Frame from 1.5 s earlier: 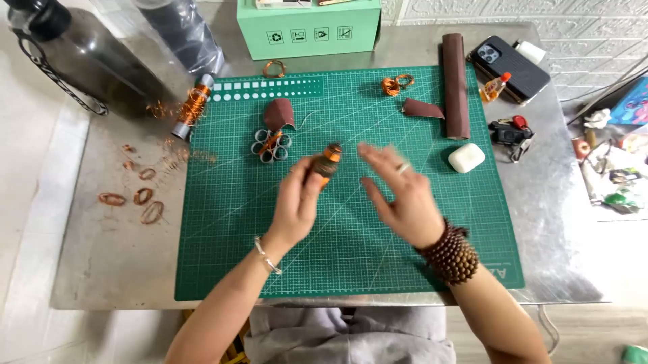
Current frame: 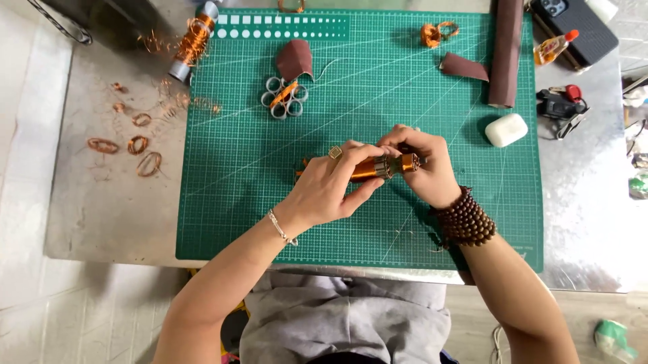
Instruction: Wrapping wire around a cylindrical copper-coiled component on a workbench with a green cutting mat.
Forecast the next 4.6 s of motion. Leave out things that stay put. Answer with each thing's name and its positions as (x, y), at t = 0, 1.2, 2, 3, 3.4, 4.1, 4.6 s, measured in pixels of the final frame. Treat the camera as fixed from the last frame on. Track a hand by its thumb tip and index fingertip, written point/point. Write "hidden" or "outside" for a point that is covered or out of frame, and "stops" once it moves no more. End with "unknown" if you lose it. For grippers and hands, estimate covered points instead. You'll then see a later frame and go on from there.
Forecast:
right hand: (380, 146)/(379, 154) (386, 134)/(381, 137) (382, 171)/(385, 145) (381, 170)/(384, 150) (378, 171)/(382, 151) (377, 173)/(378, 152) (381, 171)/(387, 151)

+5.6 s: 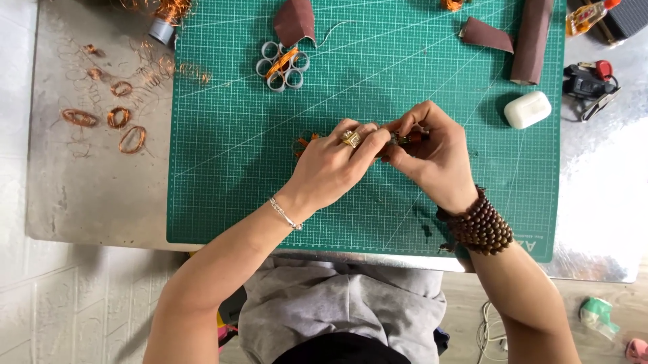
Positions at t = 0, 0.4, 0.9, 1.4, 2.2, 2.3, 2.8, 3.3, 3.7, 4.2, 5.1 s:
cylindrical copper-coiled armature: (381, 143) (382, 141) (379, 143) (365, 121) (362, 116) (361, 117) (373, 140) (374, 153) (378, 172) (371, 158) (361, 132)
left hand: (377, 147)/(392, 132) (376, 143)/(391, 133) (382, 151)/(387, 128) (374, 133)/(371, 110) (372, 128)/(369, 93) (371, 135)/(369, 92) (377, 149)/(378, 119) (376, 164)/(371, 138) (378, 184)/(383, 162) (377, 173)/(381, 145) (373, 146)/(364, 116)
right hand: (381, 147)/(396, 136) (384, 147)/(400, 137) (397, 135)/(394, 123) (417, 108)/(385, 110) (393, 127)/(382, 136) (391, 132)/(382, 139) (388, 147)/(382, 142) (386, 143)/(390, 134) (388, 154)/(386, 151) (387, 145)/(383, 142) (498, 65)/(495, 75)

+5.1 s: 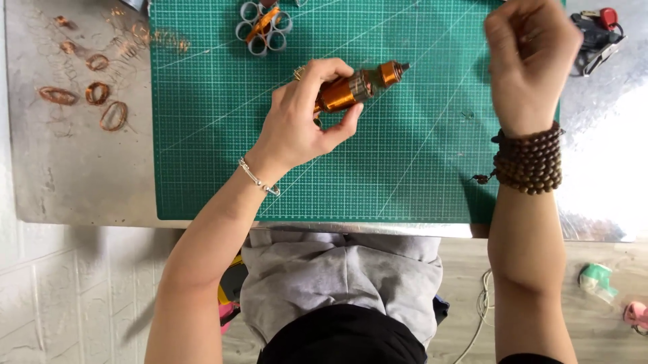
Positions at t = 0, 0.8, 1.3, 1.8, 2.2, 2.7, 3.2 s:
cylindrical copper-coiled armature: (346, 92) (331, 64) (333, 89) (340, 87) (345, 82) (343, 78) outside
left hand: (360, 108)/(349, 75) (328, 70)/(339, 45) (335, 83)/(349, 91) (340, 80)/(349, 96) (338, 75)/(362, 69) (339, 77)/(359, 54) outside
right hand: (493, 12)/(489, 24) outside/(647, 37) unknown

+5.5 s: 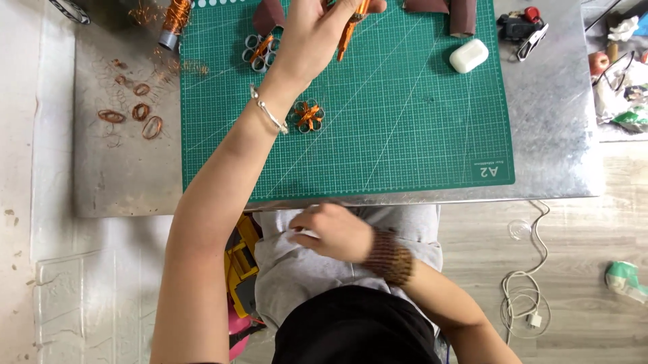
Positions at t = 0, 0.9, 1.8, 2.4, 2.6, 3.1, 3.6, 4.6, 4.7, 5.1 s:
cylindrical copper-coiled armature: hidden (365, 25) (377, 76) (374, 94) (377, 97) (358, 96) (359, 94) (347, 107) (347, 107) (352, 112)
right hand: (290, 233)/(294, 232) (337, 106)/(326, 120) (418, 66)/(413, 69) (451, 64)/(444, 75) (429, 80)/(423, 91) (428, 145)/(499, 70) (401, 116)/(402, 125) (466, 98)/(460, 98) (465, 97)/(459, 101) (398, 131)/(392, 122)

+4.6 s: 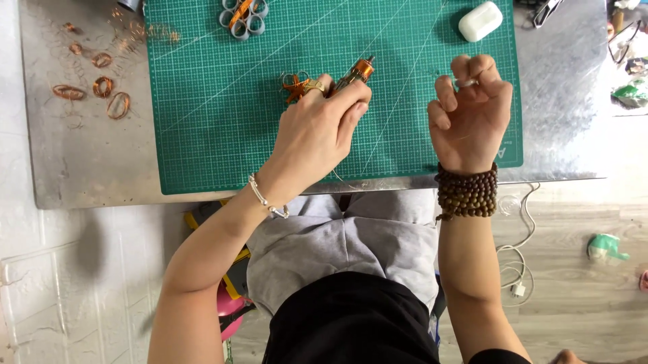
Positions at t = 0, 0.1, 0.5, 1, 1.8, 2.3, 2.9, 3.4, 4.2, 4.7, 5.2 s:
cylindrical copper-coiled armature: (344, 84) (344, 84) (353, 88) (347, 93) (330, 44) (284, 5) (308, 11) (315, 9) outside (404, 4) (384, 35)
left hand: (361, 101)/(364, 108) (359, 101)/(361, 108) (364, 105)/(366, 113) (362, 103)/(363, 108) (339, 37)/(342, 45) outside outside/(327, 6) (334, 12)/(340, 21) outside (397, 22)/outside (341, 16)/(326, 21)
right hand: (480, 72)/(474, 72) (479, 72)/(472, 76) (401, 112)/(394, 101) (452, 72)/(457, 50) (334, 206)/(326, 212) (344, 256)/(349, 264) (407, 90)/(400, 73) (348, 76)/(332, 88) (388, 215)/(384, 221) (475, 192)/(468, 203) (548, 131)/(533, 138)

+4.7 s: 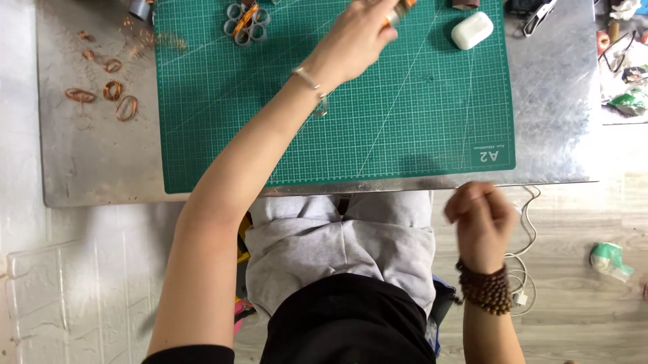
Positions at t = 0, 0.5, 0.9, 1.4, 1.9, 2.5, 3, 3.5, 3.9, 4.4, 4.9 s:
cylindrical copper-coiled armature: (395, 12) (375, 40) stops
gray ring cluster wound with copper wire: (320, 105) (320, 105) (287, 93) (290, 81) (284, 112) (280, 117) (265, 99) (276, 105) (267, 122) (178, 141) (40, 125)
left hand: (392, 31)/(399, 4) (338, 25)/(324, 30) (311, 95)/(287, 75) (314, 93)/(309, 70) (311, 120)/(322, 95) (298, 113)/(318, 102) (300, 98)/(320, 74) (301, 118)/(299, 85) (277, 134)/(288, 99) (173, 140)/(219, 100) (20, 112)/(86, 96)
right hand: (468, 193)/(461, 203) (539, 134)/(524, 141) (548, 77)/(554, 77) (340, 102)/(345, 58) (333, 90)/(332, 95) (336, 111)/(336, 113) (313, 115)/(318, 122) (318, 130)/(327, 134) (355, 127)/(354, 133) (460, 125)/(458, 127) (560, 134)/(564, 134)

